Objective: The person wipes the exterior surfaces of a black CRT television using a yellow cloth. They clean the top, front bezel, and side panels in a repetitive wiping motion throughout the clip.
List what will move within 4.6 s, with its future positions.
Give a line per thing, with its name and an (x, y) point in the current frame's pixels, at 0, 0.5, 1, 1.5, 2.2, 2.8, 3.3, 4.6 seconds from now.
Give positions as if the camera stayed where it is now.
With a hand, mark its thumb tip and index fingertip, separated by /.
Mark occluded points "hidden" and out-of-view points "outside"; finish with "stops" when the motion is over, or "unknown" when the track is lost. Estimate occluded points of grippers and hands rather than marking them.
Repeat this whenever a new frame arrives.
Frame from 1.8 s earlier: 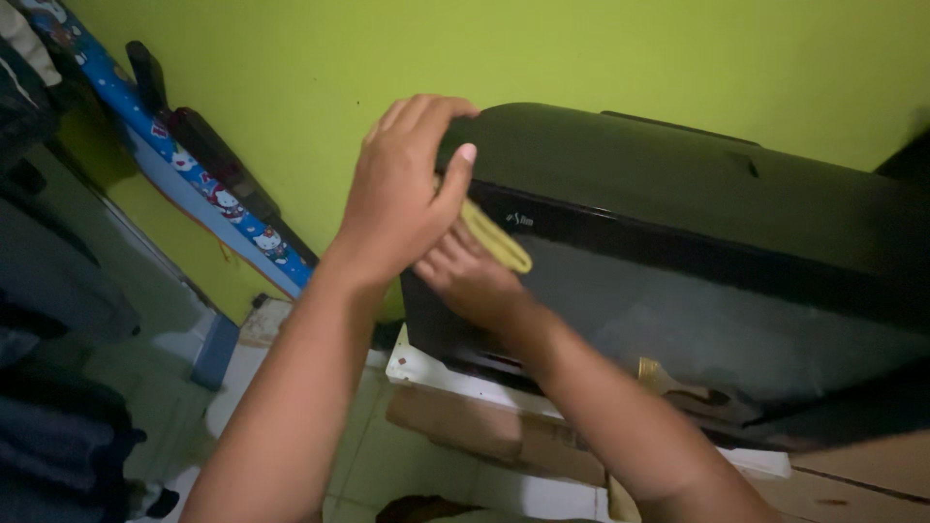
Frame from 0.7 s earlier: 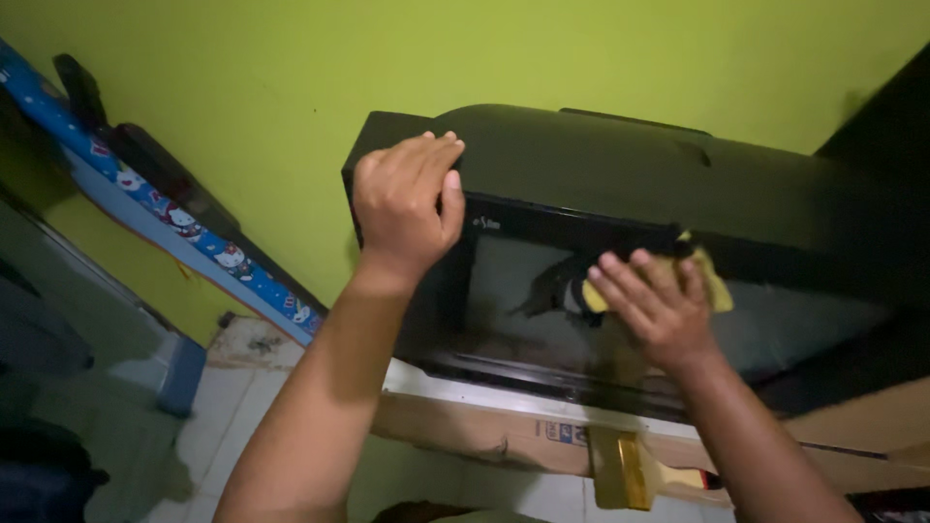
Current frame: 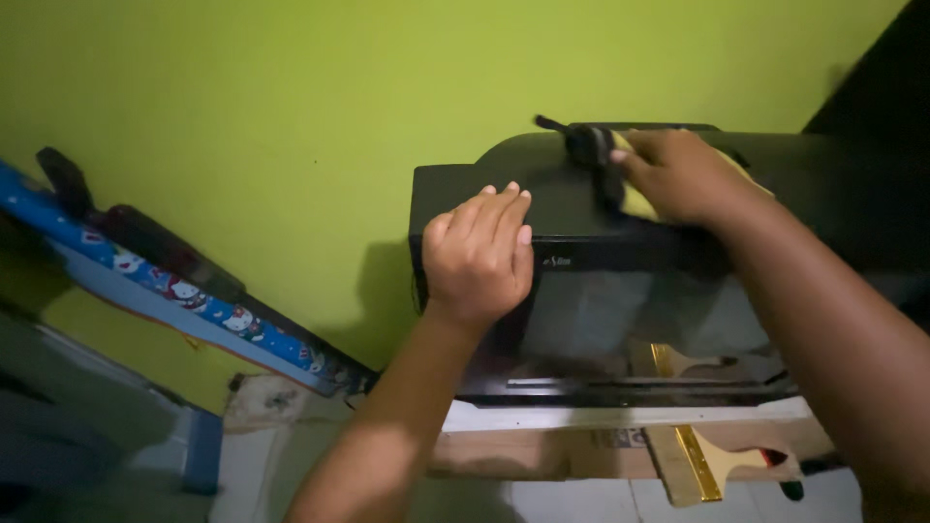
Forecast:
yellow cloth with black trim: (639, 174) (543, 175) (675, 161) (582, 163) (561, 175) (666, 162) (519, 171) (783, 154)
left hand: (523, 225)/(524, 193) (516, 228)/(516, 199) (516, 232)/(518, 197) (510, 242)/(512, 213) (510, 243)/(513, 215) (508, 236)/(510, 211) (508, 239)/(511, 213) (543, 242)/(538, 206)
right hand: (615, 157)/(633, 164) (540, 190)/(544, 161) (685, 160)/(683, 142) (569, 152)/(579, 149) (563, 187)/(529, 166) (671, 165)/(649, 143) (516, 170)/(510, 150) (780, 156)/(789, 157)

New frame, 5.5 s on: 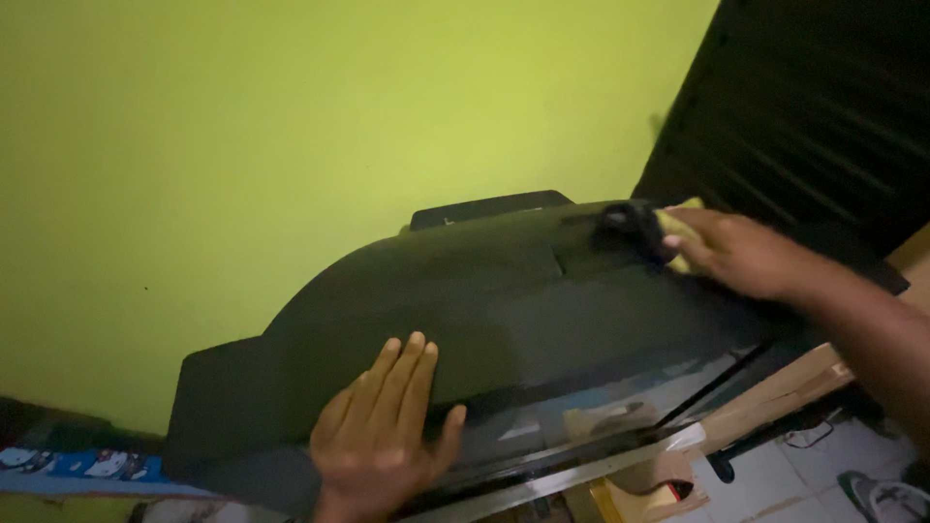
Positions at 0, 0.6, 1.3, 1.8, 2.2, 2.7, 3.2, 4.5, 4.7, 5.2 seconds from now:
yellow cloth with black trim: (663, 235) (610, 208) (647, 239) (632, 199) (553, 231) (630, 220) (524, 214) (420, 233) (346, 265) (447, 256)
left hand: (457, 394)/(426, 347) (452, 397)/(425, 348) (450, 395)/(425, 345) (453, 398)/(427, 347) (451, 396)/(425, 345) (449, 398)/(422, 343) (454, 395)/(427, 340) (459, 402)/(427, 344) (461, 402)/(430, 346) (445, 384)/(413, 327)
right hand: (671, 241)/(669, 228) (612, 210)/(612, 206) (655, 247)/(648, 222) (640, 201)/(641, 199) (556, 232)/(551, 213) (634, 227)/(625, 208) (528, 216)/(527, 210) (422, 233)/(422, 226) (348, 267)/(345, 254) (460, 265)/(445, 239)

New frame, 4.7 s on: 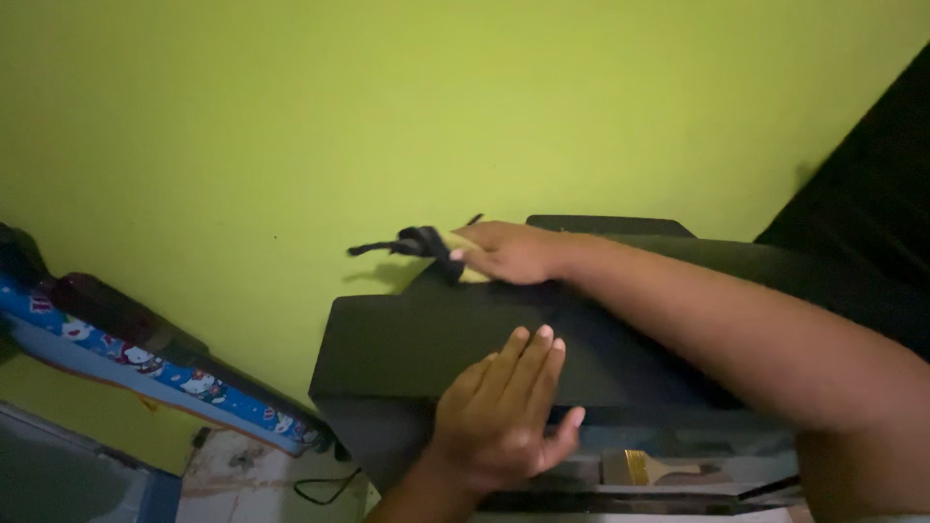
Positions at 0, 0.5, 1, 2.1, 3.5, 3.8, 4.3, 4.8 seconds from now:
yellow cloth with black trim: (455, 253) (562, 261) (594, 237) (570, 303) outside outside outside (827, 467)
left hand: (576, 405)/(553, 343) (568, 383)/(549, 320) (544, 409)/(558, 355) (518, 430)/(514, 359) (793, 429)/(816, 374) (796, 422)/(814, 375) (790, 407)/(802, 367) (779, 402)/(797, 364)
right hand: (460, 255)/(452, 242) (579, 271)/(559, 243) (594, 251)/(587, 211) (552, 350)/(536, 287) outside outside outside (831, 477)/(827, 465)

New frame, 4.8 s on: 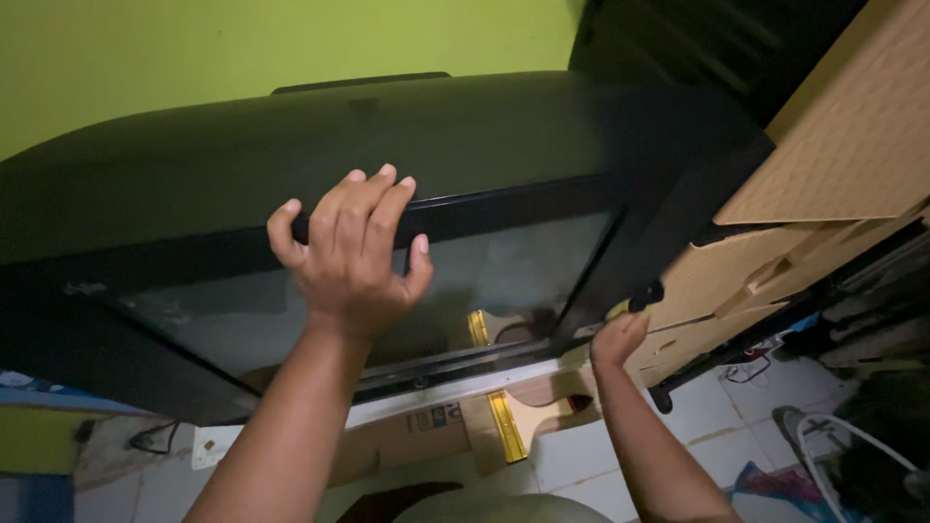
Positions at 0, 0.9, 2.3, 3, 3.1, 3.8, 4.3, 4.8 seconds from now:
yellow cloth with black trim: (632, 305) (675, 248) (422, 187) (15, 266) outside outside (184, 373) (252, 399)
left hand: (412, 231)/(401, 186) (414, 233)/(404, 185) (316, 323)/(290, 244) outside outside outside outside outside
right hand: (634, 312)/(634, 304) (685, 257)/(694, 247) (377, 195)/(398, 157) outside outside outside (154, 421)/(128, 411) (283, 418)/(247, 414)

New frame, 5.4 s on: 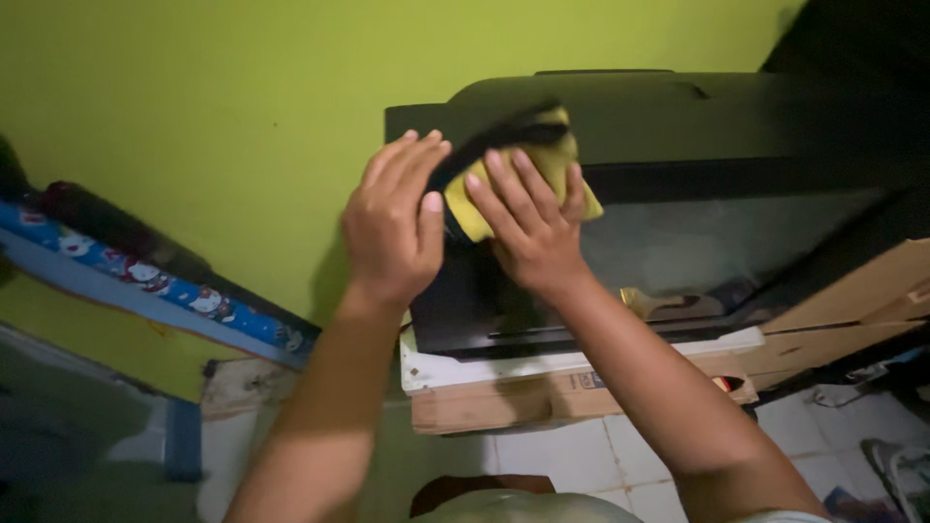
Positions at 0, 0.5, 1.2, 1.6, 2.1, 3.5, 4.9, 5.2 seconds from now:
yellow cloth with black trim: (516, 177) (605, 156) (839, 167) outside (893, 293) outside (549, 183) (500, 260)
left hand: (432, 194)/(441, 147) (435, 183)/(445, 146) (565, 198)/(561, 166) (561, 191)/(554, 173) (567, 194)/(545, 173) (592, 189)/(568, 167) (434, 166)/(458, 153) (443, 177)/(451, 161)
right hand: (502, 219)/(474, 178) (577, 190)/(589, 147) (794, 192)/(827, 162) outside (839, 319)/(919, 287) outside (522, 210)/(494, 178) (487, 290)/(438, 269)

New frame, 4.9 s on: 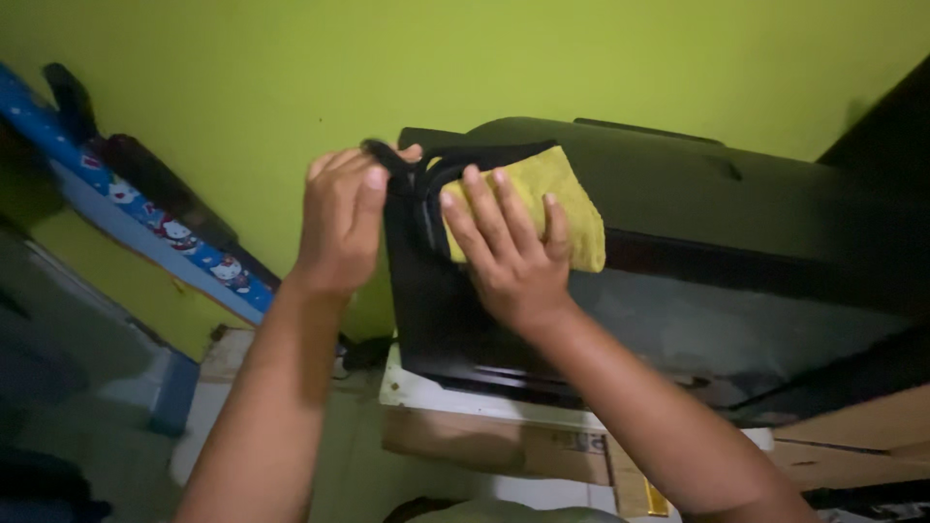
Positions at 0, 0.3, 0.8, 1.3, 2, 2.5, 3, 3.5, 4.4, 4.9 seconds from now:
yellow cloth with black trim: (511, 206) (466, 277) (450, 348) (462, 352) (494, 209) (486, 203) (608, 234) (773, 279) outside (828, 426)
left hand: (374, 167)/(415, 160) (389, 180)/(407, 167) (402, 205)/(395, 160) (399, 202)/(400, 161) (388, 195)/(399, 158) (385, 191)/(398, 156) (458, 209)/(456, 170) (695, 289)/(703, 212) (702, 271)/(695, 236) (699, 270)/(692, 236)
right hand: (481, 230)/(452, 191) (449, 305)/(399, 273) (461, 379)/(446, 362) (467, 375)/(439, 352) (456, 245)/(454, 182) (454, 217)/(442, 173) (574, 247)/(578, 210) (716, 278)/(747, 252) outside (773, 420)/(837, 414)

